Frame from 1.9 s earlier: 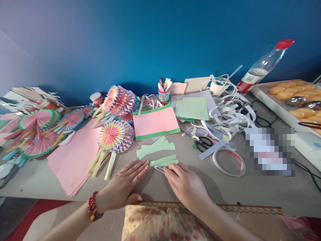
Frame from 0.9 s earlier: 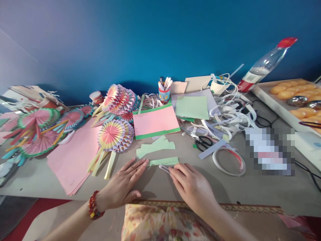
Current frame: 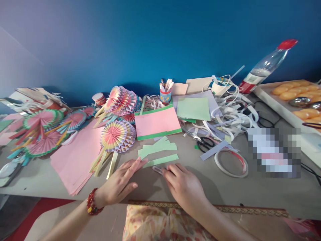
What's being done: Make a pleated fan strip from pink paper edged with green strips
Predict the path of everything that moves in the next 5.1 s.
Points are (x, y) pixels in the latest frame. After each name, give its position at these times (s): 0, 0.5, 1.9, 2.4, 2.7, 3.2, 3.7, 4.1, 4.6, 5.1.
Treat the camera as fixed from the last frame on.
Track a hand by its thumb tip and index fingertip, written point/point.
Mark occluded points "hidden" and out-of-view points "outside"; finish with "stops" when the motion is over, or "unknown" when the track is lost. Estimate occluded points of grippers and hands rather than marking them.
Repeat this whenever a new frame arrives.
small utility knife: (160, 171) (157, 171) (156, 171) (155, 172) (155, 172) (155, 172) (154, 171) (154, 172) (161, 171) (180, 169)
light green paper strip: (162, 160) (164, 161) (162, 161) (162, 162) (162, 161) (161, 160) (161, 160) (160, 158) (158, 157) (166, 145)
left hand: (134, 184)/(139, 159) (137, 188)/(140, 161) (141, 166)/(146, 165) (141, 166)/(146, 165) (143, 166)/(145, 166) (141, 167)/(144, 167) (133, 171)/(142, 158) (135, 178)/(144, 163) (146, 166)/(150, 166) (163, 147)/(162, 148)
right hand: (168, 175)/(165, 175) (165, 173)/(164, 177) (165, 175)/(163, 177) (163, 175)/(161, 177) (163, 175)/(161, 177) (164, 175)/(161, 178) (163, 174)/(160, 175) (163, 174)/(161, 177) (171, 174)/(163, 172) (191, 175)/(184, 179)

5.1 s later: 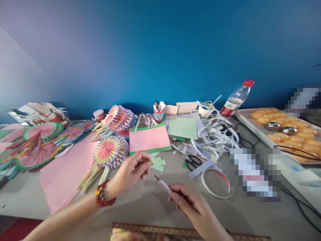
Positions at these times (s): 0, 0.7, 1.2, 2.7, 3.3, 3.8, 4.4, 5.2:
small utility knife: (165, 186) (179, 188) (176, 186) (174, 184) (175, 185) (175, 186) stops
light green paper strip: (152, 161) (151, 176) (150, 176) (148, 177) (150, 178) (151, 178) (151, 179) (145, 178)
left hand: (149, 163)/(149, 164) (154, 187)/(159, 180) (155, 204)/(162, 180) (157, 178)/(157, 182) (156, 177)/(158, 182) (155, 176)/(158, 181) (155, 176)/(158, 181) (156, 192)/(162, 182)
right hand: (173, 193)/(169, 198) (190, 195)/(183, 188) (185, 191)/(178, 184) (185, 190)/(178, 184) (187, 191)/(178, 185) (187, 191)/(179, 185) (187, 192)/(179, 186) (185, 192)/(177, 187)

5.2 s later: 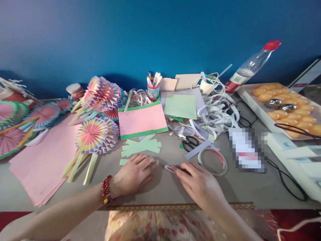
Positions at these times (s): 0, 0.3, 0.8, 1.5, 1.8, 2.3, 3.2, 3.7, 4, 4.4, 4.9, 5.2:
small utility knife: (171, 169) (169, 170) (168, 171) (167, 172) (165, 174) (174, 163) (196, 125) hidden hidden hidden hidden hidden
light green paper strip: (139, 162) (139, 162) (139, 163) (139, 162) (139, 163) (138, 163) (135, 165) (135, 168) (136, 171) (139, 169) (141, 174) (141, 164)
left hand: (152, 175)/(158, 164) (150, 177)/(158, 164) (150, 175)/(158, 165) (146, 168)/(159, 164) (145, 168)/(159, 165) (148, 165)/(153, 165) (152, 167)/(152, 169) (150, 165)/(154, 165) (144, 151)/(151, 149) (139, 155)/(141, 153) (134, 173)/(141, 172) (136, 161)/(139, 165)
right hand: (181, 173)/(173, 169) (180, 173)/(173, 170) (179, 175)/(171, 171) (177, 176)/(170, 173) (175, 177)/(170, 176) (187, 169)/(178, 160) (203, 133)/(196, 129) (163, 165)/(155, 165) (159, 164)/(154, 164) (165, 158)/(159, 160) (167, 155)/(162, 157) (166, 156)/(162, 159)

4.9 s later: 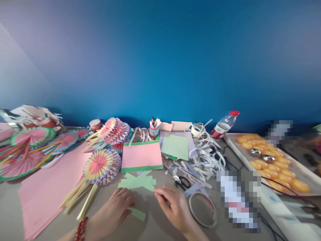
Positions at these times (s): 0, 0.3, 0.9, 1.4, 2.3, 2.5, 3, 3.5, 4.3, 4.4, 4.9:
light green paper strip: (133, 212) (135, 200) hidden hidden hidden hidden hidden hidden hidden hidden hidden
pile of light green paper strips: (137, 181) (137, 181) (141, 179) (137, 181) (137, 181) (137, 181) (135, 181) (135, 172) stops
pink sheet with green edges: (142, 157) (142, 157) (142, 157) (142, 157) (142, 158) (145, 147) (100, 159) (120, 214) (142, 209) (141, 209) (139, 204)
left hand: (127, 210)/(133, 210) (132, 196)/(133, 201) (136, 194)/(144, 188) (124, 175)/(127, 176) (140, 143)/(142, 144) (136, 136)/(139, 137) (67, 156)/(70, 155) (130, 180)/(129, 185) (145, 236)/(155, 205) (146, 232)/(155, 203) (143, 225)/(152, 196)
right hand: (158, 193)/(154, 195) (157, 194)/(154, 196) (156, 196)/(153, 198) (162, 190)/(157, 191) (157, 194)/(153, 196) (156, 194)/(154, 197) (134, 206)/(131, 195) (169, 179)/(164, 176) (191, 201)/(182, 196) (186, 202)/(177, 196) (151, 173)/(149, 171)

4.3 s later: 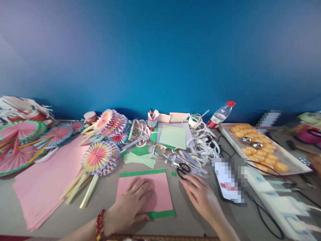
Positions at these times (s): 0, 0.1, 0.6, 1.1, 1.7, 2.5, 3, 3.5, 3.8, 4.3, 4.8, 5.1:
roll of white double-sided tape: (204, 185) (204, 185) (204, 185) (209, 186) (215, 188) (168, 136) (157, 135) (150, 144) (158, 159) (164, 174) (163, 174) (168, 172)
left hand: (148, 219)/(156, 191) (149, 214)/(156, 190) (146, 209)/(153, 183) (143, 195)/(151, 185) (139, 187)/(145, 184) (149, 148)/(155, 140) (149, 146)/(153, 146) (146, 145)/(145, 147) (132, 151)/(129, 154) (120, 175)/(119, 180) (121, 180)/(120, 184) (122, 179)/(121, 182)
right hand: (190, 186)/(182, 182) (186, 187)/(177, 183) (152, 162)/(149, 161) (189, 176)/(184, 171) (224, 186)/(221, 191) (167, 142)/(166, 131) (158, 149)/(153, 137) (153, 152)/(152, 151) (157, 160)/(155, 163) (168, 178)/(168, 181) (171, 183)/(168, 183) (178, 182)/(175, 180)

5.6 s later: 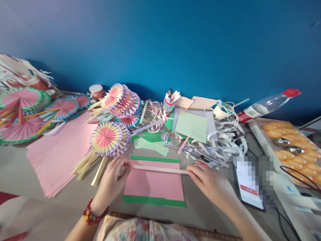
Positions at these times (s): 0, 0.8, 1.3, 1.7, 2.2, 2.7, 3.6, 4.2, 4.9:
roll of white double-sided tape: (198, 167) (197, 160) (195, 159) (194, 158) (194, 158) (194, 157) (193, 156) stops
right hand: (191, 171)/(188, 172) (186, 164)/(187, 168) (186, 164)/(186, 169) (184, 163)/(185, 168) (182, 163)/(184, 167) (182, 162)/(183, 166) (183, 162)/(183, 166) (184, 161)/(184, 165) (182, 160)/(182, 164)

